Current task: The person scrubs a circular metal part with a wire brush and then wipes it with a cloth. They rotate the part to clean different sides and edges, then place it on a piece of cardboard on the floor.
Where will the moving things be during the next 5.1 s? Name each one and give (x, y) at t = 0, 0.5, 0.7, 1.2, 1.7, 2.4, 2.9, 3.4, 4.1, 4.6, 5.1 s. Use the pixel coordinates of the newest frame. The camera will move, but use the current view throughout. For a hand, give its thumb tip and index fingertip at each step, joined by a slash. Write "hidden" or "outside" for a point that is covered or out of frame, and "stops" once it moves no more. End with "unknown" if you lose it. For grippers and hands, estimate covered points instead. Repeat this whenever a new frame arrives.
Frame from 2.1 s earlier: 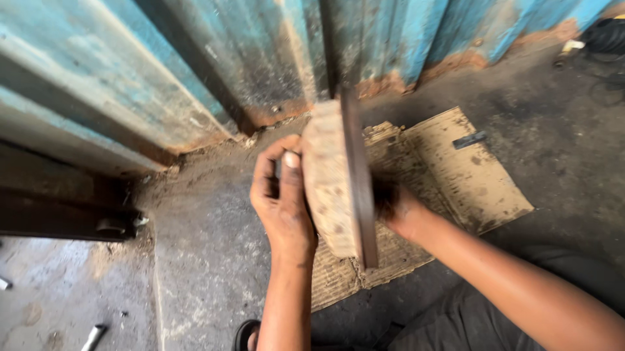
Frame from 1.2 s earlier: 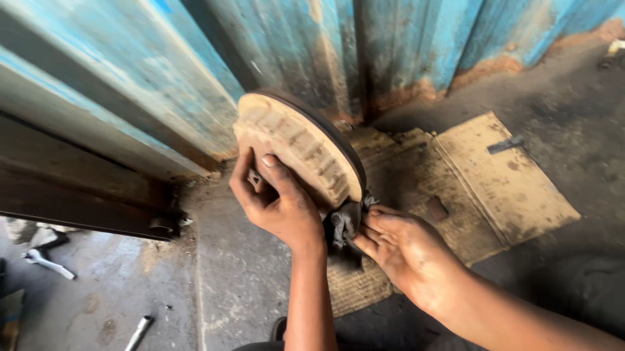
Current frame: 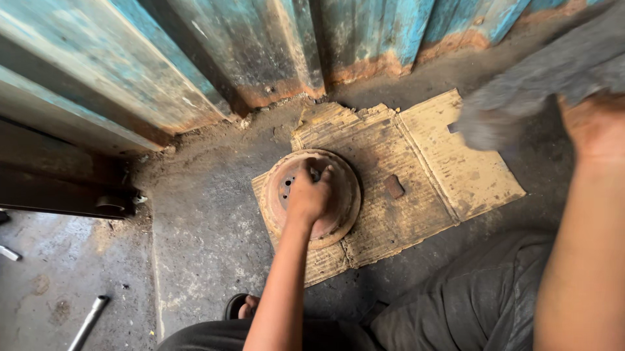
grey cloth rag: (542, 83) (374, 153) (305, 142) (399, 184) (461, 211) stops
small brown abrasive piece: (394, 186) (394, 186) (394, 186) (376, 181) (365, 177) (352, 167) (360, 178) (353, 169) (355, 177) stops
left hand: (330, 172)/(314, 162) (377, 176)/(355, 129) (276, 152)/(271, 134) (389, 217)/(380, 173) (314, 164)/(286, 143) (310, 168)/(286, 158) (313, 165)/(287, 156) (309, 167)/(284, 158) (307, 164)/(284, 159) (309, 160)/(285, 153) (308, 164)/(285, 158)
right hand: outside/(599, 24) (380, 119)/(372, 114) (387, 140)/(401, 123) (414, 173)/(411, 163) (366, 180)/(368, 177) (352, 175)/(359, 172) (358, 177)/(363, 173) (352, 172)/(357, 167) (354, 175)/(360, 174) stops

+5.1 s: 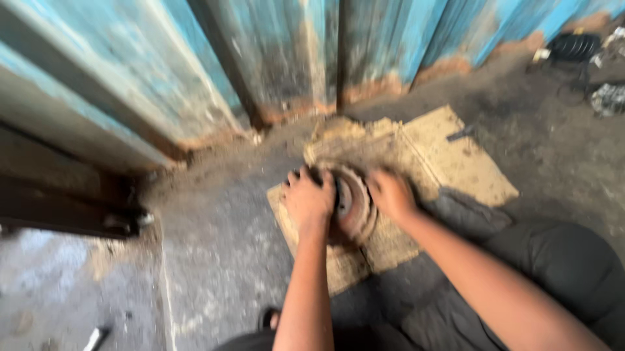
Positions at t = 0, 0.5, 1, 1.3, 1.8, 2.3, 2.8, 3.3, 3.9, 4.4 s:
right hand: (370, 183)/(372, 177) (376, 185)/(376, 185) (381, 192)/(379, 184) (375, 193)/(383, 191) (371, 183)/(380, 185) (373, 193)/(375, 188) (366, 187)/(369, 182) (367, 181)/(372, 181) (368, 183)/(373, 178) (372, 191)/(376, 187)

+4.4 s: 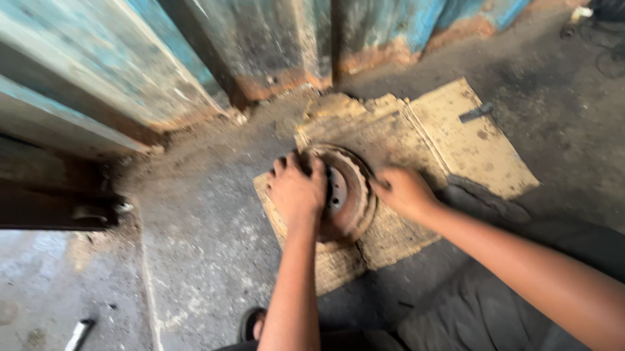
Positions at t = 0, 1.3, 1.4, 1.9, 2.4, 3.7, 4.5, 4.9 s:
small brown abrasive piece: (380, 181) (374, 177) (380, 187) (369, 165) (382, 189) (379, 205) (378, 188) (380, 208)
left hand: (316, 161)/(292, 153) (316, 158)/(290, 152) (316, 159)/(287, 150) (291, 156)/(280, 140) (284, 162)/(292, 147) (281, 164)/(297, 154) (301, 166)/(300, 151) (316, 180)/(320, 149)
right hand: (370, 180)/(374, 175) (367, 178)/(375, 178) (369, 183)/(375, 182) (366, 172)/(371, 171) (374, 185)/(378, 185) (371, 200)/(377, 199) (375, 195)/(375, 199) (371, 204)/(376, 201)

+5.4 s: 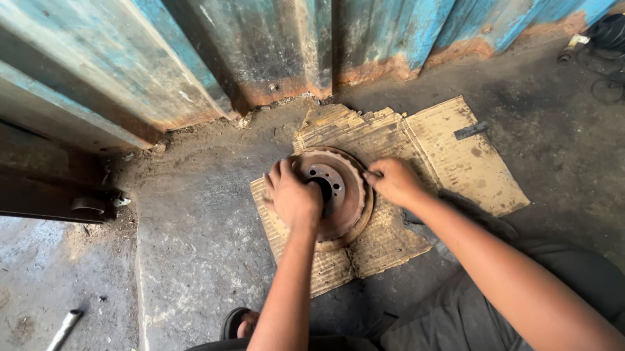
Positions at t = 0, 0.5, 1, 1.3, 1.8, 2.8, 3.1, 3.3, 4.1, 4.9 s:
rusty round brake drum: (321, 198) (321, 200) (321, 204) (322, 208) (320, 205) (324, 207) (321, 207) (326, 203) (325, 207) (318, 211)
small brown abrasive piece: (373, 174) (379, 202) (367, 177) (373, 186) (374, 214) (380, 202) (378, 194) (383, 195) (368, 177) (375, 199)
left hand: (305, 187)/(297, 160) (308, 188)/(309, 155) (311, 187)/(310, 157) (310, 187)/(309, 156) (310, 187)/(306, 157) (311, 194)/(291, 170) (323, 181)/(342, 155) (326, 176)/(339, 167) (307, 188)/(309, 164) (314, 191)/(304, 163)
right hand: (368, 182)/(370, 176) (368, 194)/(373, 194) (370, 180)/(375, 187) (372, 187)/(377, 195) (372, 204)/(378, 207) (376, 199)/(381, 198) (373, 195)/(377, 194) (377, 197)/(380, 197) (366, 177)/(370, 177) (371, 194)/(374, 195)

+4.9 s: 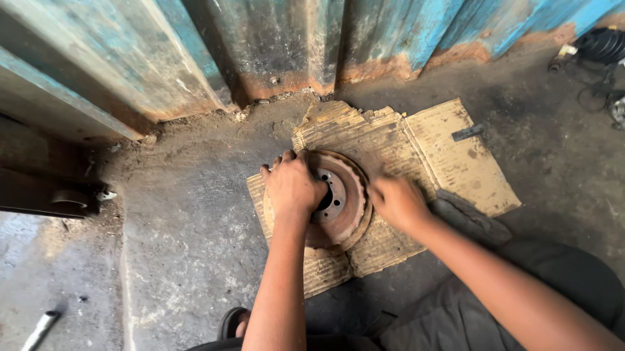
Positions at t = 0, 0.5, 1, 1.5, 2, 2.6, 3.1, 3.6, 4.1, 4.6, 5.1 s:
small brown abrasive piece: (374, 191) (376, 187) (370, 173) (378, 174) (379, 177) (377, 169) (374, 167) (370, 166) (368, 170) (377, 187) (371, 175)
right hand: (371, 185)/(373, 187) (372, 182)/(380, 187) (367, 174)/(368, 170) (371, 178)/(374, 175) (372, 176)/(376, 173) (369, 171)/(374, 167) (366, 168)/(371, 163) (365, 166)/(369, 163) (364, 170)/(367, 164) (372, 185)/(373, 182) (371, 181)/(373, 181)

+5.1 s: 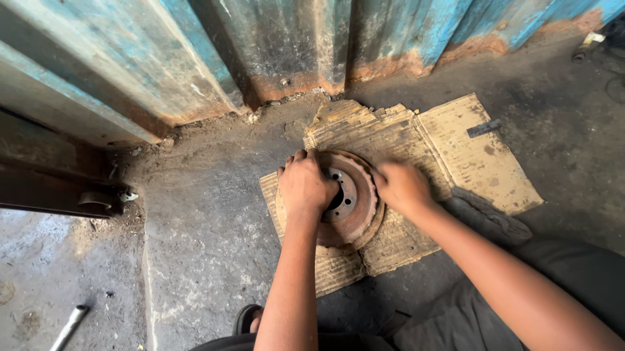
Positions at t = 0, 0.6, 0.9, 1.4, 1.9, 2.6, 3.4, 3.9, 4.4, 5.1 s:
small brown abrasive piece: (378, 174) (383, 183) (379, 171) (386, 201) (380, 180) (378, 197) (370, 170) (379, 201) (374, 179) (403, 175)
left hand: (324, 179)/(314, 155) (323, 181)/(312, 159) (324, 179)/(312, 152) (320, 178)/(327, 151) (316, 175)/(304, 133) (314, 164)/(320, 145) (320, 163)/(324, 150) (317, 163)/(322, 149) (321, 166)/(324, 153) (319, 173)/(314, 166)
right hand: (378, 179)/(380, 179) (377, 183)/(381, 180) (375, 173)/(382, 177) (379, 196)/(385, 199) (378, 184)/(381, 180) (371, 194)/(379, 198) (370, 173)/(375, 182) (374, 197)/(376, 194) (376, 188)/(380, 195) (390, 168)/(399, 167)

